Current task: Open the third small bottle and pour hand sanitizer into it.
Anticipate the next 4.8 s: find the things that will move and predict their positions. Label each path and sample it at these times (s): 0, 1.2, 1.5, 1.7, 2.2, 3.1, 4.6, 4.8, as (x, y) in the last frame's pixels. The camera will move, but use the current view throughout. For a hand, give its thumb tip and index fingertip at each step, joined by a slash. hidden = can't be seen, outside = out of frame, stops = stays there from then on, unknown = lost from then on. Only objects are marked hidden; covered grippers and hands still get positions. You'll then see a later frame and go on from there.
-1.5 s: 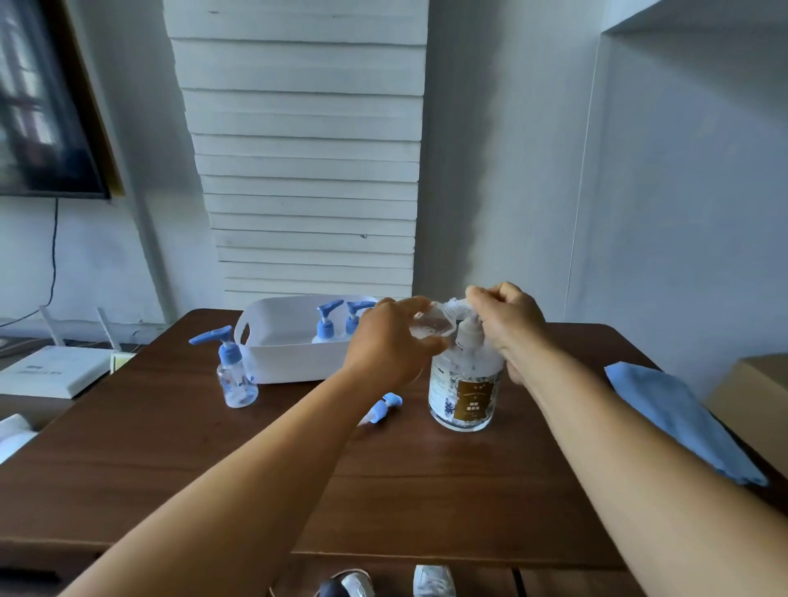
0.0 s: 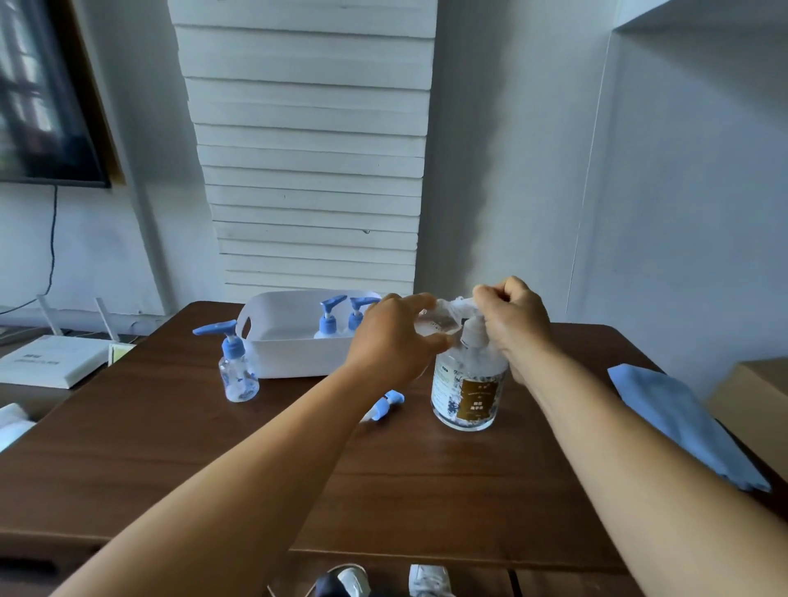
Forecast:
left hand: (455, 330)/(437, 296) (459, 326)/(439, 288) (458, 329)/(444, 290) (460, 321)/(444, 279) (456, 325)/(449, 287) (455, 330)/(450, 294) (458, 330)/(447, 291) (459, 320)/(450, 280)
right hand: (480, 287)/(489, 306) (476, 279)/(481, 299) (477, 288)/(481, 306) (479, 276)/(479, 292) (476, 284)/(487, 304) (476, 285)/(488, 308) (477, 287)/(484, 308) (484, 271)/(488, 294)

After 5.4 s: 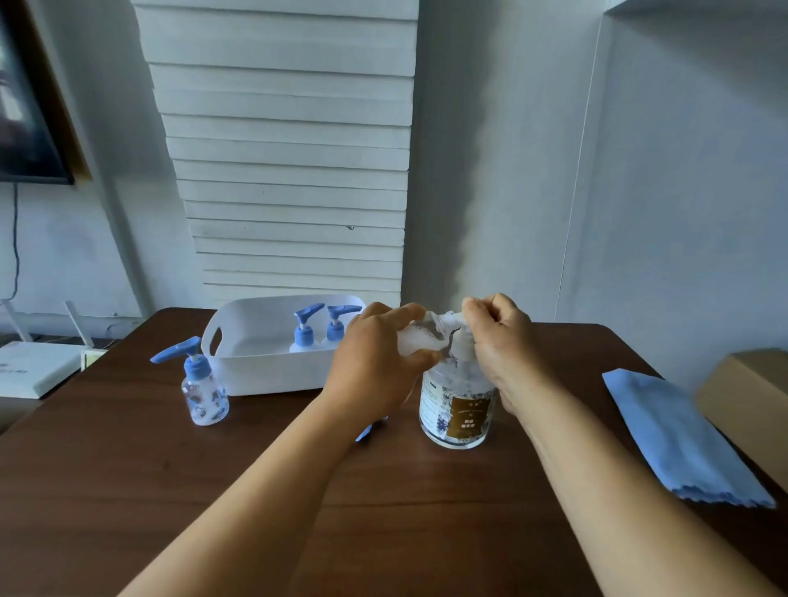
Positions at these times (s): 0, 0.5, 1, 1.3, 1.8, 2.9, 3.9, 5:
left hand: (442, 345)/(432, 302) (444, 339)/(434, 297) (446, 337)/(434, 291) (442, 336)/(428, 287) (442, 337)/(429, 286) (445, 342)/(429, 292) (444, 335)/(431, 289) (443, 331)/(429, 284)
right hand: (465, 296)/(472, 322) (466, 285)/(475, 311) (469, 279)/(466, 308) (464, 289)/(470, 312) (463, 293)/(474, 316) (464, 296)/(487, 321) (465, 291)/(479, 314) (467, 285)/(476, 305)

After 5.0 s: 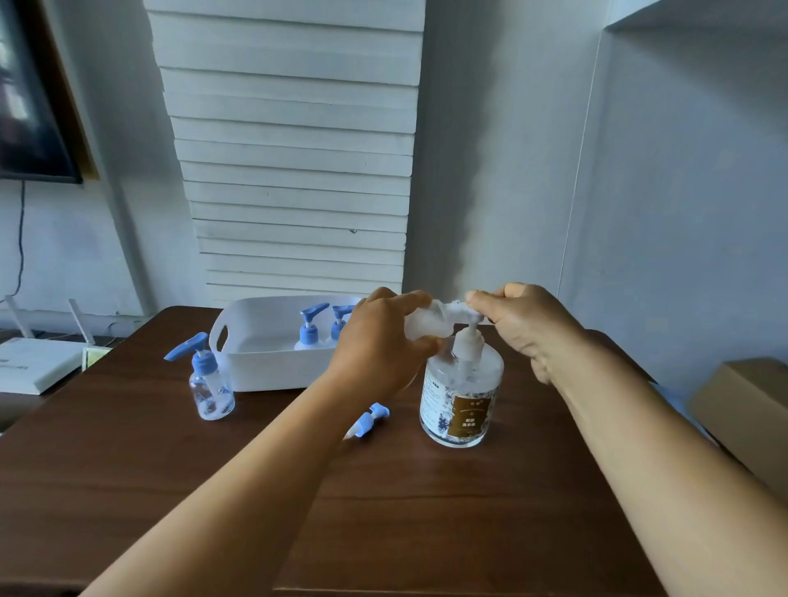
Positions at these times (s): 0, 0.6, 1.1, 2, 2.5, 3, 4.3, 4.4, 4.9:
right hand: (469, 288)/(477, 307) (461, 301)/(465, 325) (463, 294)/(471, 321) (471, 287)/(479, 314) (470, 296)/(472, 322) (466, 304)/(475, 332) (472, 294)/(483, 320) (474, 292)/(484, 318) (470, 302)/(481, 331)

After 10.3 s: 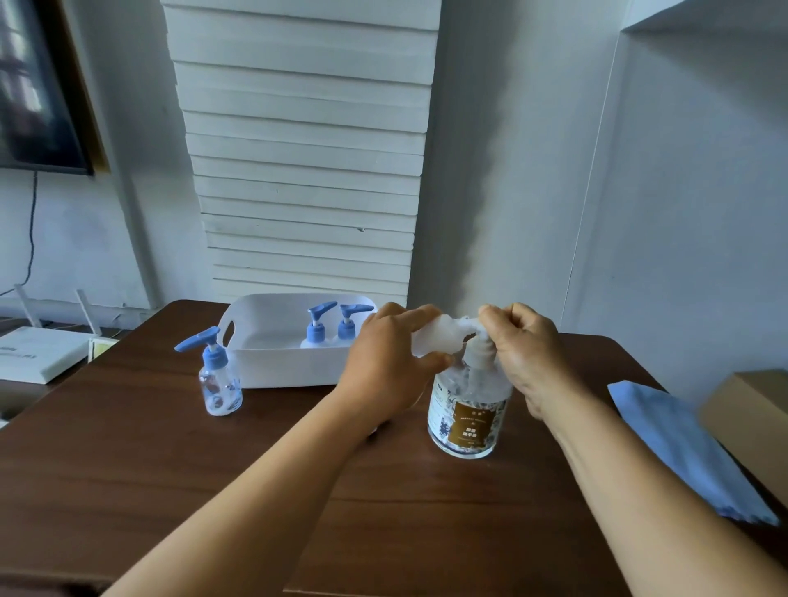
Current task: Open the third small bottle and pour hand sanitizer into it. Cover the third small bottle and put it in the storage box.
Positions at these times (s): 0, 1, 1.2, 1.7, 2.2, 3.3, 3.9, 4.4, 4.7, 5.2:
small clear plastic bottle: (431, 338) (432, 334) (430, 341) (432, 340) (433, 336) (423, 334) (340, 346) (397, 372) (393, 377) (382, 391)
blue pump cap with tube: (372, 426) (372, 426) (372, 426) (372, 426) (372, 426) (372, 426) (372, 426) (370, 420) (365, 394) (323, 266)
left hand: (455, 347)/(446, 299) (458, 346)/(447, 307) (456, 353)/(456, 322) (454, 354)/(460, 326) (459, 347)/(452, 310) (430, 324)/(439, 307) (345, 334)/(357, 318) (367, 412)/(366, 390) (366, 398)/(367, 396) (324, 266)/(337, 261)
right hand: (481, 305)/(495, 333) (485, 290)/(493, 324) (490, 289)/(496, 326) (486, 292)/(496, 327) (485, 294)/(495, 326) (487, 273)/(482, 310) (328, 353)/(327, 327) (382, 378)/(392, 346) (382, 383)/(387, 355) (370, 396)/(378, 359)

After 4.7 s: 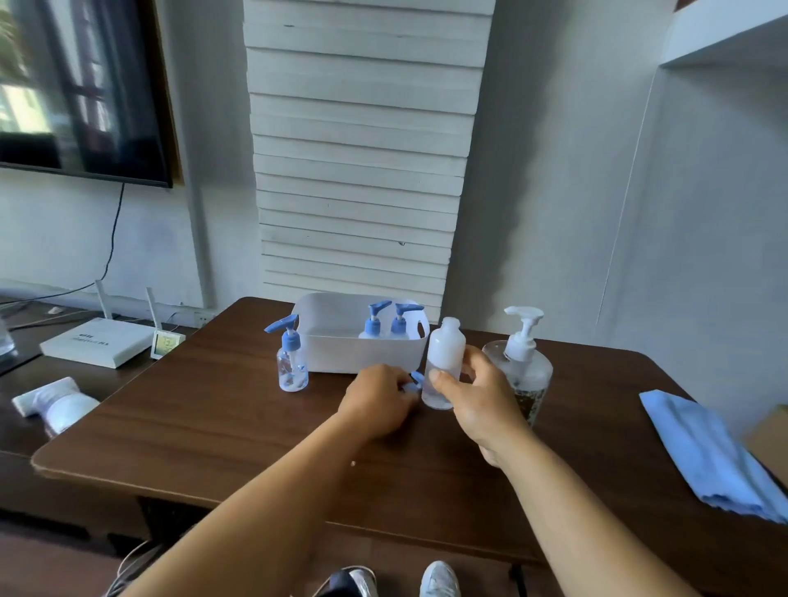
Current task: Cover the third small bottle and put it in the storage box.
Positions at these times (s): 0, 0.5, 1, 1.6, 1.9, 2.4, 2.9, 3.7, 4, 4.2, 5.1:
small clear plastic bottle: (443, 364) (433, 377) (426, 385) (426, 370) (423, 372) (418, 372) (437, 363) (424, 377) (408, 323) (384, 273) hidden
blue pump cap with tube: (412, 384) (395, 265) (413, 255) (431, 310) (426, 318) (423, 316) (443, 315) (432, 318) (408, 261) (385, 223) (347, 295)
left hand: (416, 385)/(416, 385) (397, 264)/(409, 261) (417, 253)/(429, 248) (432, 310)/(444, 308) (427, 318)/(438, 317) (428, 314)/(436, 317) (437, 310)/(427, 312) (441, 319)/(436, 331) (416, 265)/(419, 267) (390, 226)/(398, 218) (350, 303)/(346, 294)
right hand: (434, 370)/(439, 346) (424, 380)/(429, 350) (416, 391)/(421, 359) (414, 373)/(419, 344) (408, 372)/(415, 346) (406, 375)/(409, 347) (422, 363)/(428, 335) (409, 375)/(412, 349) (401, 363)/(419, 335) (412, 364)/(419, 345) (399, 369)/(401, 356)

